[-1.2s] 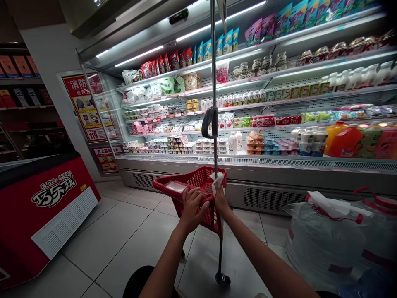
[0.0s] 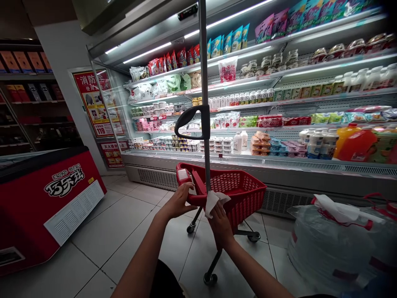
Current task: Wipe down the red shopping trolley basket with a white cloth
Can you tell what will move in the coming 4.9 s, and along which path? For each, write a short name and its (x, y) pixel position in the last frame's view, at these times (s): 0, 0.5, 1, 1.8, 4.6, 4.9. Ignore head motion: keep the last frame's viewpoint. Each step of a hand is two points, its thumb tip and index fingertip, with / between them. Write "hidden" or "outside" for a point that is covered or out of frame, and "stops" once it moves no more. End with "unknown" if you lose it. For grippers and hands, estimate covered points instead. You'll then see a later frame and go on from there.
red shopping trolley: (223, 197) (219, 194) (210, 186) (201, 186) stops
white cloth: (215, 201) (220, 201) (229, 200) (232, 196) hidden (235, 191)
left hand: (196, 206)/(197, 191) (210, 204)/(209, 194) (220, 198)/(227, 188) (222, 197)/(229, 188) (219, 209)/(229, 190) (216, 212)/(228, 192)
right hand: (212, 216)/(207, 202) (214, 214)/(218, 200) (213, 211)/(225, 198) (221, 204)/(232, 193) unknown

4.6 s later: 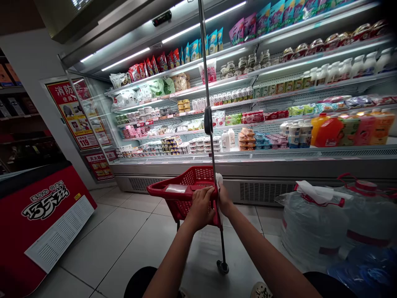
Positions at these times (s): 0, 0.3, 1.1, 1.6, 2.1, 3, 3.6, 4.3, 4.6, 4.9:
red shopping trolley: (191, 190) (191, 190) (192, 195) (202, 200) (207, 199) (206, 202) (208, 199) (205, 198) (207, 199) (206, 203)
white cloth: hidden (223, 190) (207, 194) (214, 199) (201, 203) (221, 202) (212, 206) (215, 207) (216, 208) (235, 201)
left hand: (209, 210)/(217, 190) (207, 213)/(216, 192) (194, 212)/(202, 202) (187, 210)/(188, 197) (178, 207)/(182, 197) (179, 210)/(174, 193) (185, 214)/(189, 199) (182, 220)/(188, 200) stops

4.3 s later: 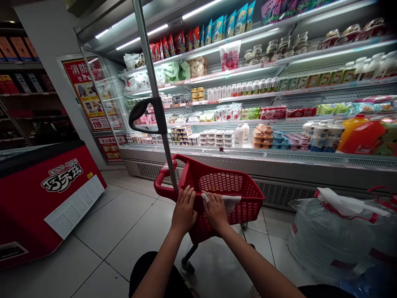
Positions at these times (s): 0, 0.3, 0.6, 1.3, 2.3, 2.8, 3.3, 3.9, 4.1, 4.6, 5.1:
red shopping trolley: (216, 192) (218, 193) (216, 197) (217, 198) (217, 199) (215, 203) (212, 201) (211, 202) (211, 202) (206, 200) (209, 199)
white cloth: (225, 202) (226, 203) (246, 199) (246, 208) (218, 202) (249, 203) (240, 205) (236, 211) (228, 210) (241, 206) (229, 207)
left hand: (190, 211)/(197, 191) (191, 211)/(199, 193) (191, 211)/(199, 192) (194, 210)/(199, 195) (193, 210)/(200, 195) (195, 214)/(202, 197) (186, 209)/(192, 196) (188, 209)/(192, 198) (201, 215)/(207, 201) (207, 217)/(212, 201) (204, 220)/(212, 202)
right hand: (205, 201)/(202, 192) (215, 210)/(207, 197) (230, 209)/(230, 194) (225, 211)/(221, 194) (204, 210)/(200, 192) (234, 204)/(230, 193) (231, 212)/(226, 198) (222, 213)/(220, 198) (223, 219)/(217, 203) (236, 217)/(232, 201) (223, 214)/(217, 197)

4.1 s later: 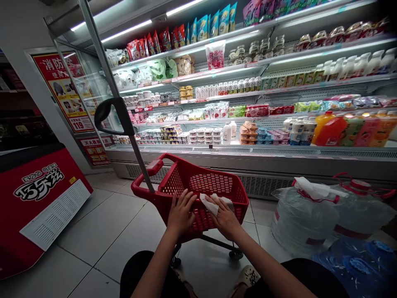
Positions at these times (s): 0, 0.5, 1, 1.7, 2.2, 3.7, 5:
white cloth: (215, 204) (227, 198) (216, 201) (217, 199) (208, 199) (236, 200) (220, 223)
left hand: (190, 211)/(195, 197) (196, 212)/(201, 196) (193, 215)/(200, 197) (195, 213)/(203, 193) (191, 207)/(194, 189) (184, 202)/(187, 184) (200, 205)/(189, 190)
right hand: (211, 213)/(205, 198) (223, 210)/(219, 195) (211, 208)/(205, 192) (212, 206)/(207, 190) (198, 207)/(194, 189) (233, 206)/(230, 194) (223, 233)/(216, 215)

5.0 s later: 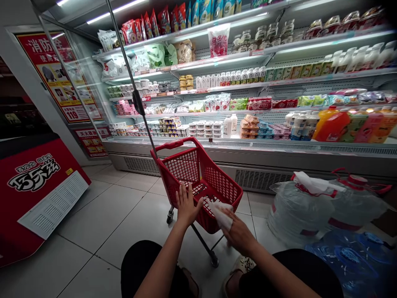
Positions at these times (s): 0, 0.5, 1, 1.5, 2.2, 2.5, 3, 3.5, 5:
white cloth: (220, 215) (219, 215) (241, 197) (217, 214) (222, 216) (220, 206) (215, 212) (217, 190) (214, 195)
left hand: (200, 198)/(190, 184) (197, 198)/(191, 182) (195, 196)/(191, 181) (200, 203)/(196, 189) (188, 203)/(186, 189) (198, 210)/(196, 193) (205, 217)/(197, 194) (203, 216)/(196, 193) (186, 206)/(185, 190)
right hand: (224, 225)/(217, 208) (219, 225)/(214, 207) (241, 208)/(237, 192) (218, 227)/(209, 209) (224, 229)/(217, 211) (224, 217)/(215, 202) (221, 223)/(211, 208) (221, 199)/(213, 186) (215, 206)/(206, 194)

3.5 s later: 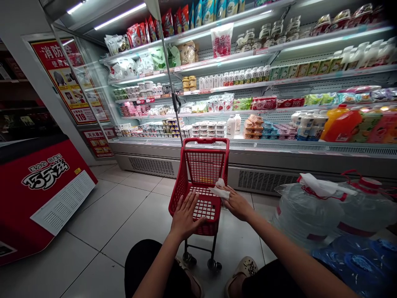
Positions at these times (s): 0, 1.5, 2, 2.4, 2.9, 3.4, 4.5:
red shopping trolley: (200, 187) (204, 188) (210, 185) (213, 184) stops
white cloth: (220, 190) (216, 196) (218, 188) (204, 213) (219, 193) (210, 206) (207, 213)
left hand: (205, 217)/(199, 194) (188, 206)/(188, 191) (201, 222)/(195, 195) (199, 216)/(193, 193) (205, 221)/(196, 193) (205, 221)/(199, 194) (201, 206)/(204, 196)
right hand: (224, 200)/(215, 186) (217, 207)/(208, 194) (222, 199)/(212, 187) (206, 228)/(193, 210) (217, 204)/(210, 191) (205, 217)/(196, 208) (206, 224)/(199, 219)

